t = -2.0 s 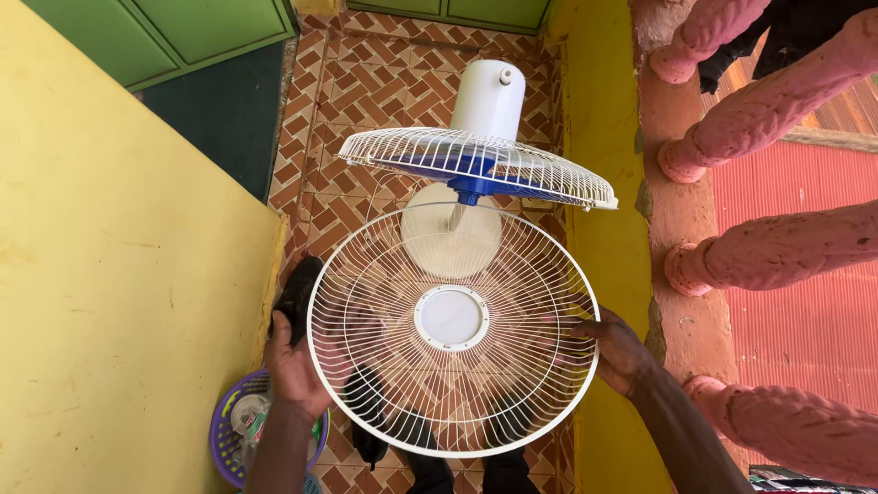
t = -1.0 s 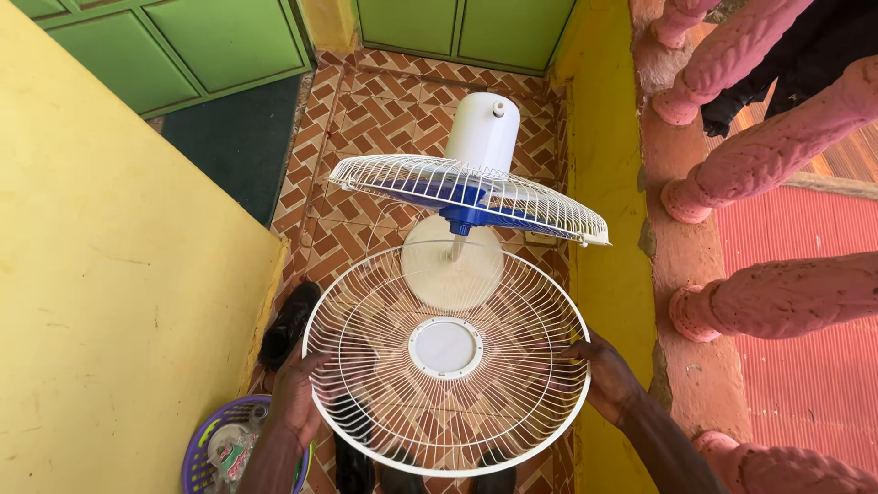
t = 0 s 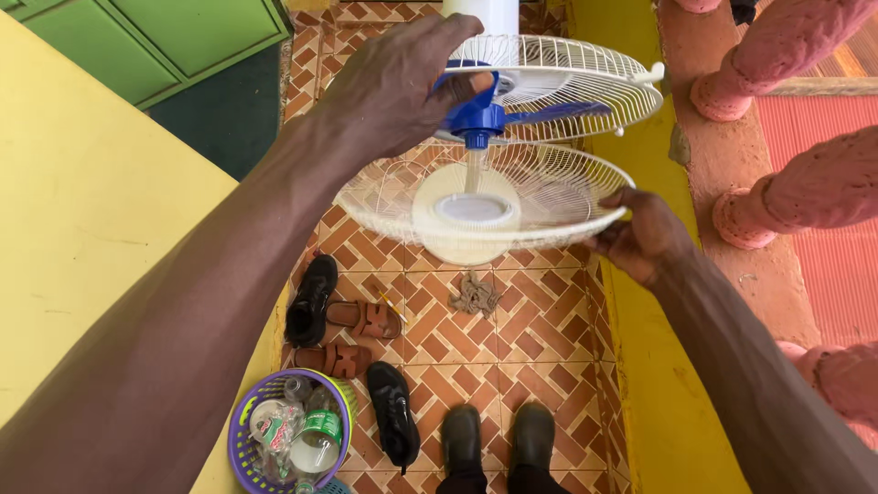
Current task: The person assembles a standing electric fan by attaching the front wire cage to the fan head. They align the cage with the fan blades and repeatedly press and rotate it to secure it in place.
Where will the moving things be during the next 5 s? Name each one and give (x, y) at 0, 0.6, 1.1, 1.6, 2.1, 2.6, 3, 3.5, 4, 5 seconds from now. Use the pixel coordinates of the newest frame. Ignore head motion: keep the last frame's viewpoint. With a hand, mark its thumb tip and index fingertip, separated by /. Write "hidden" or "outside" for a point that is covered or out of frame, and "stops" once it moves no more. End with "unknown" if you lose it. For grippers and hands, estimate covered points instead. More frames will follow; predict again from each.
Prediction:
white wire front fan cage: (479, 200) (478, 175) (479, 183) (471, 179) (468, 166) (480, 208) (471, 218) (473, 205) (475, 195) (485, 196)
left hand: (491, 89)/(476, 32) (496, 197)/(447, 73) (470, 188)/(455, 67) (460, 185)/(436, 59) (454, 146)/(422, 45) (452, 191)/(445, 190) (425, 179)/(409, 193) (424, 177)/(414, 189) (426, 159)/(417, 159) (415, 164)/(434, 156)
right hand: (612, 197)/(602, 198) (592, 164)/(563, 162) (606, 160)/(576, 160) (597, 159)/(571, 160) (595, 129)/(573, 127) (595, 164)/(575, 154) (597, 189)/(580, 191) (578, 189)/(575, 170) (575, 191)/(571, 173) (581, 187)/(587, 157)

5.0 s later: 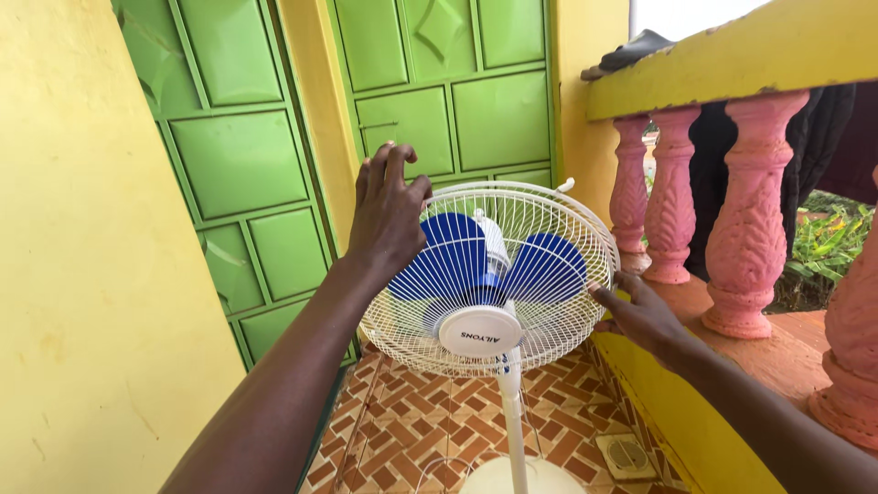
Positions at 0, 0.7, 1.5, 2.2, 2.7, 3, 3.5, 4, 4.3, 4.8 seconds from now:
left hand: (403, 212)/(420, 201) (407, 208)/(421, 189) (414, 211)/(425, 194) (411, 218)/(422, 207) (420, 213)/(420, 208) (423, 213)/(432, 197) (493, 257)/(479, 207) (476, 265)/(472, 217) stops
right hand: (594, 285)/(594, 273) (594, 283)/(609, 280) (608, 278)/(629, 267) (559, 199)/(567, 198) (558, 202)/(566, 192) (557, 206)/(565, 197) (561, 206)/(567, 191) (560, 204)/(561, 205) stops

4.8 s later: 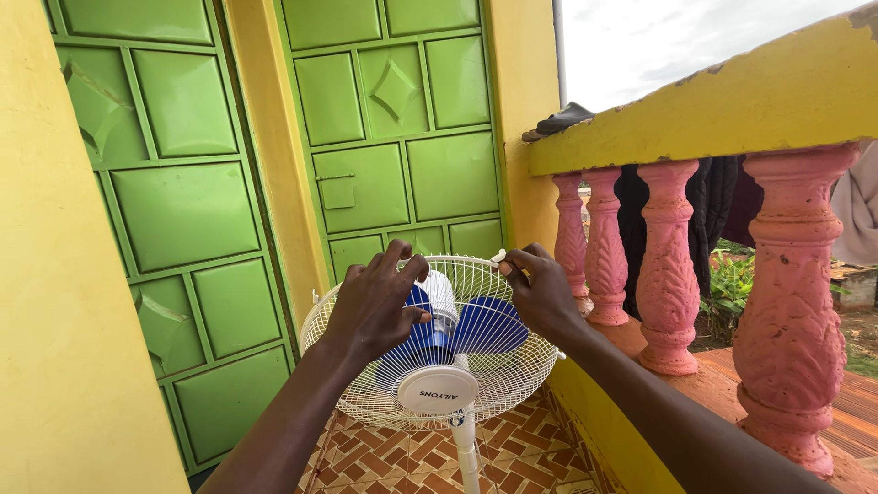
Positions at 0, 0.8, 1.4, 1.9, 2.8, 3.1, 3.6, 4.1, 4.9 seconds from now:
left hand: (429, 323)/(421, 277) (430, 323)/(420, 272) (441, 322)/(436, 266) (448, 319)/(441, 264) (455, 313)/(418, 256) (460, 313)/(415, 260) (457, 310)/(418, 259) (449, 277)/(432, 260) (442, 256)/(437, 264)
right hand: (502, 264)/(505, 264) (507, 270)/(507, 263) (514, 276)/(506, 266) (518, 283)/(501, 256) (523, 287)/(520, 267) (524, 285)/(524, 272) (521, 285)/(519, 276) (526, 290)/(526, 287) (531, 292)/(525, 287)

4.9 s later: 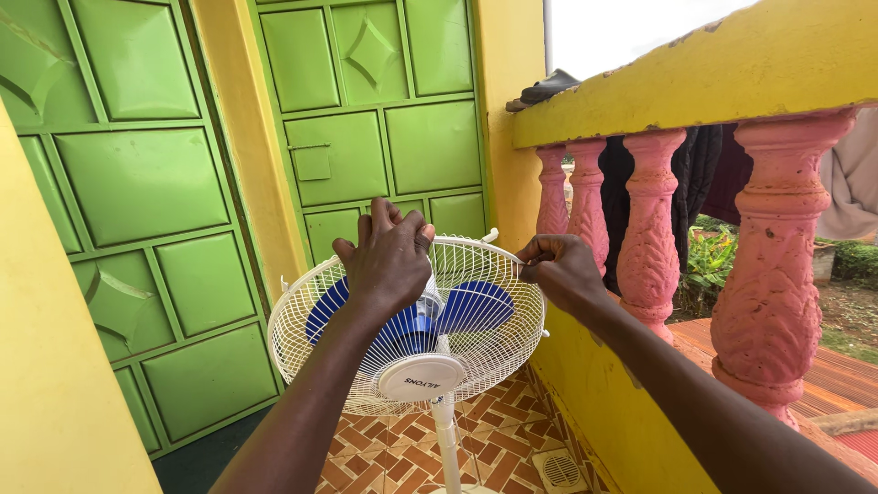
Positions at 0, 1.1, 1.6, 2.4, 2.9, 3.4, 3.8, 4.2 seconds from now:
left hand: (428, 233)/(422, 242) (429, 232)/(422, 241) (425, 235)/(421, 244) (428, 235)/(421, 241) (420, 238)/(413, 243) (413, 239)/(405, 245) (419, 239)/(409, 251) (418, 241)/(408, 253)
right hand: (522, 272)/(516, 266) (490, 227)/(485, 252) (497, 241)/(490, 245) (490, 251)/(484, 250) (480, 247)/(480, 241) (562, 278)/(550, 283) (548, 326)/(518, 332) (540, 336)/(516, 334)

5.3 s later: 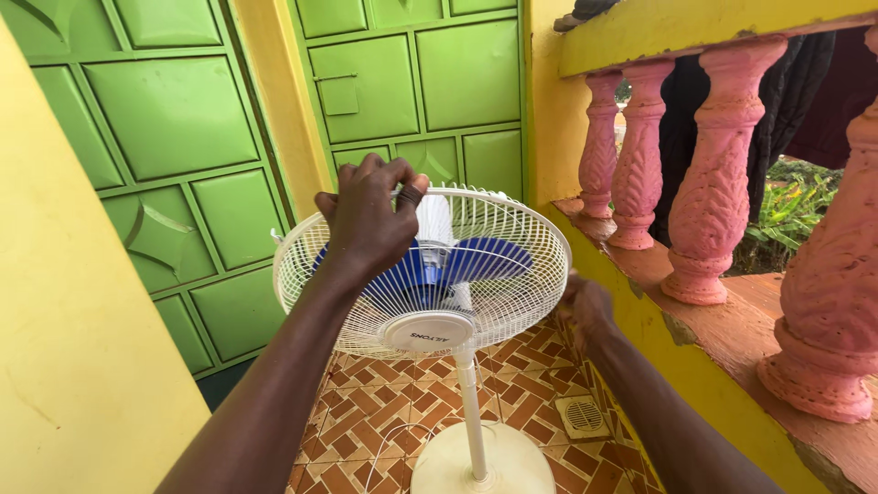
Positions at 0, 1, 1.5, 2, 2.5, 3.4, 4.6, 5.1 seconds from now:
white wire front fan cage: (425, 285) (410, 289) (409, 293) (413, 283) (414, 285) (412, 284) (411, 286) (400, 287)
left hand: (426, 186)/(413, 196) (294, 201)/(282, 173) (291, 233)/(283, 233) (283, 241)/(278, 244) (278, 247)/(284, 238) (285, 229)/(297, 240) (288, 236)/(297, 265) (275, 250)/(283, 258)
right hand: (573, 273)/(561, 275) (448, 186)/(454, 184) (435, 189)/(439, 183) (382, 198)/(384, 178) (386, 197)/(394, 179) (378, 199)/(387, 182) (371, 208)/(380, 192) (376, 204)/(385, 185)

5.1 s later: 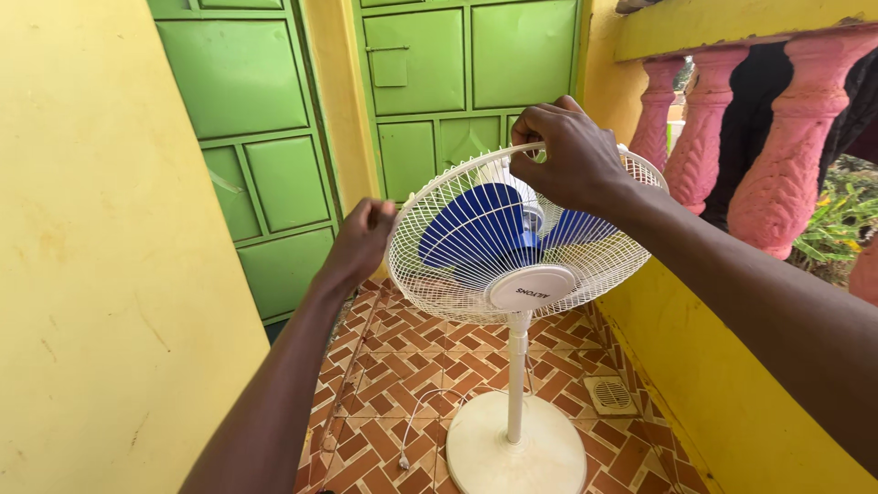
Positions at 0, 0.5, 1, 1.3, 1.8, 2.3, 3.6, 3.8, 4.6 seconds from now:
left hand: (396, 204)/(394, 214) (411, 303)/(409, 291) (407, 299)/(404, 290) (413, 300)/(405, 295) (409, 293)/(411, 290) (411, 296)/(419, 290) (409, 295)/(420, 296) (409, 295)/(421, 299) (419, 301)/(422, 293)
right hand: (516, 162)/(524, 146) (524, 161)/(533, 146) (524, 163)/(532, 147) (520, 163)/(531, 148) (549, 154)/(556, 138) (545, 154)/(552, 138) (541, 144)/(556, 143) stops

